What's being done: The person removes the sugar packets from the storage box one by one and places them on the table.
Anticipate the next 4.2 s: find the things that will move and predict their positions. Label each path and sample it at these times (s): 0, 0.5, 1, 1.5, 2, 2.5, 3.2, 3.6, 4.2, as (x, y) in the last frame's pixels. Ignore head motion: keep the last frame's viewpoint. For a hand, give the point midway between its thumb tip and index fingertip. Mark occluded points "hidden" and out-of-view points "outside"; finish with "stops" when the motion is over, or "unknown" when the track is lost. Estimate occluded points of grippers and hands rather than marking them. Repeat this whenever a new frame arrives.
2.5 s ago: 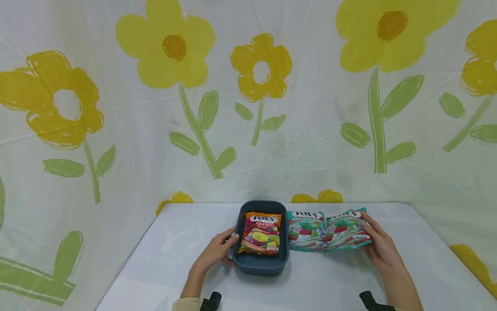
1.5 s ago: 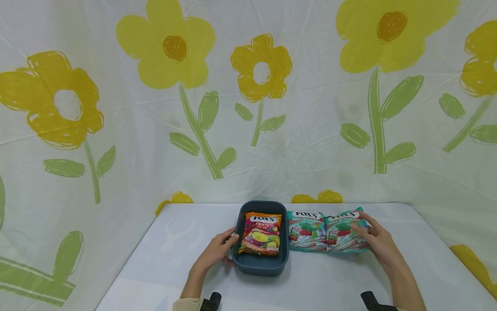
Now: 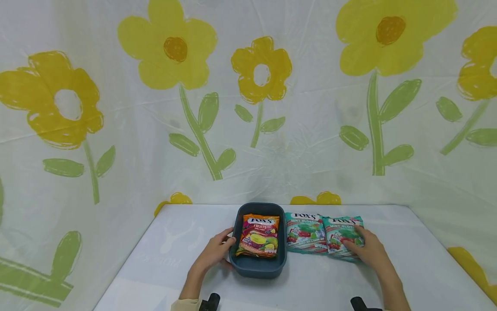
right hand: (350, 234) (348, 236) (346, 238) (344, 245) (339, 242) (330, 236) (320, 236) (313, 237) (302, 239)

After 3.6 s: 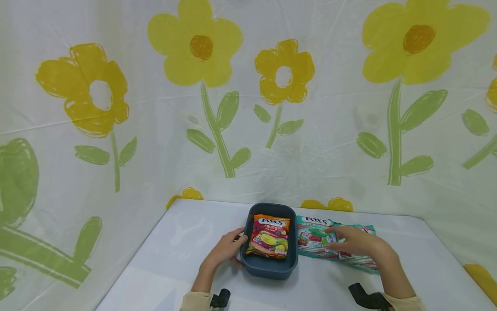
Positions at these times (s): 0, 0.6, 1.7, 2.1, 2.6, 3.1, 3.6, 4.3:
right hand: (325, 242) (314, 243) (296, 244) (288, 244) (276, 240) (265, 238) (263, 231) (269, 229)

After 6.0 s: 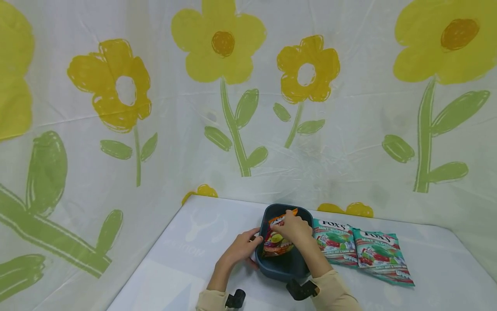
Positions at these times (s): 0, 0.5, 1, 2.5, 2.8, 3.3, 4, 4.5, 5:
orange Fox's Fruits candy packet: (280, 234) (278, 232) (274, 230) (282, 234) (284, 233) (288, 235) (295, 238) (301, 241) (308, 244)
right hand: (279, 221) (275, 218) (271, 216) (286, 222) (289, 221) (291, 223) (300, 225) (307, 228) (316, 232)

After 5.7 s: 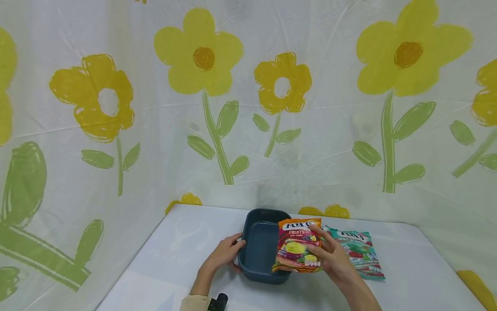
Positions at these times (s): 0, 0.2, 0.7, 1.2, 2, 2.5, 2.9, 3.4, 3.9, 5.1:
orange Fox's Fruits candy packet: (298, 246) (303, 248) (312, 255) (318, 262) (322, 280) (318, 284) (317, 284) (320, 289) stops
right hand: (308, 233) (313, 235) (323, 243) (330, 249) (333, 265) (328, 271) (326, 272) (326, 279) (331, 283) (333, 285)

